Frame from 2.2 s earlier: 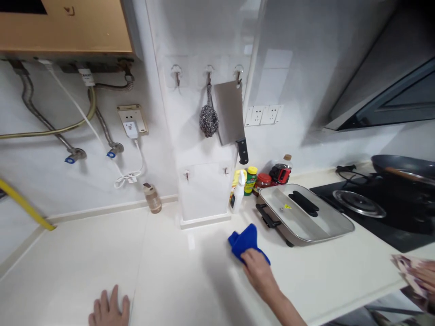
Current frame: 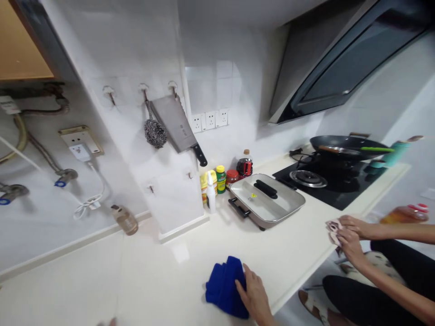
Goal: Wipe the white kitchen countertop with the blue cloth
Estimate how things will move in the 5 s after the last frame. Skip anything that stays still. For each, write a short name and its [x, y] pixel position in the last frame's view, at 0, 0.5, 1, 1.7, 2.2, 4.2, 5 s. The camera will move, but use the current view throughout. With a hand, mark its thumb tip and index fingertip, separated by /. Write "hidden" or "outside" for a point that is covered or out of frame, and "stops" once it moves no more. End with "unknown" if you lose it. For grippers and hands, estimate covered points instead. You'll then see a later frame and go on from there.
blue cloth: [226, 288] [219, 278] [221, 292] [201, 247] [200, 297] [169, 302] [176, 292]
right hand: [238, 279]/[240, 266] [230, 291]/[223, 283] [235, 301]/[234, 286] [236, 253]/[234, 248] [230, 289]/[231, 283] [190, 255]/[192, 259] [211, 256]/[214, 243]

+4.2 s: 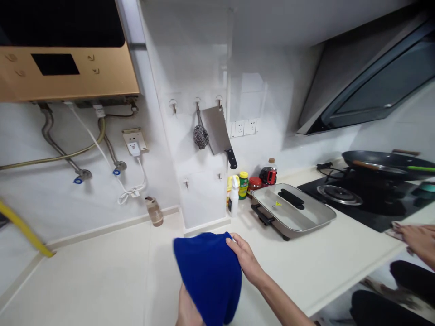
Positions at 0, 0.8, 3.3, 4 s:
blue cloth: [209, 274] [212, 270] [224, 296] [218, 280]
right hand: [229, 238]/[227, 245] [246, 244]/[245, 236] [264, 309]/[256, 299] [239, 276]/[241, 273]

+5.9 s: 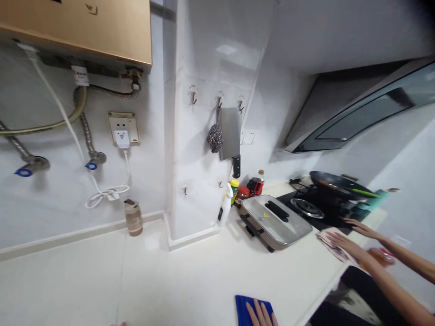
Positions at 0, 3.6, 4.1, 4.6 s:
blue cloth: hidden [247, 264] [229, 242] [185, 276]

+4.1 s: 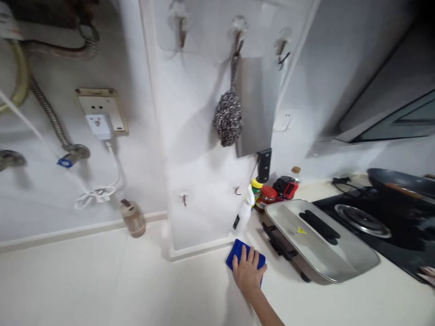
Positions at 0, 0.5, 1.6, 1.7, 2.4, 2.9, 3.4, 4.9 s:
blue cloth: [245, 260] [185, 301] outside outside outside outside outside outside
right hand: [238, 260]/[246, 249] [173, 309]/[179, 283] outside outside outside outside outside outside

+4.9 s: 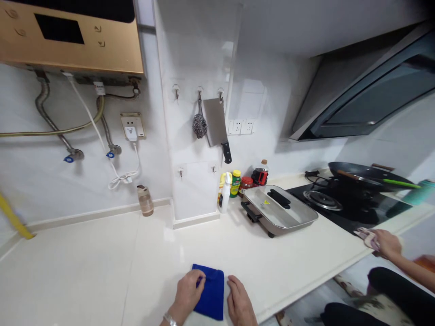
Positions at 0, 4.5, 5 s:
blue cloth: [209, 292] [221, 226] [190, 236]
left hand: [200, 277]/[205, 278] [230, 226]/[229, 217] [198, 236]/[199, 226]

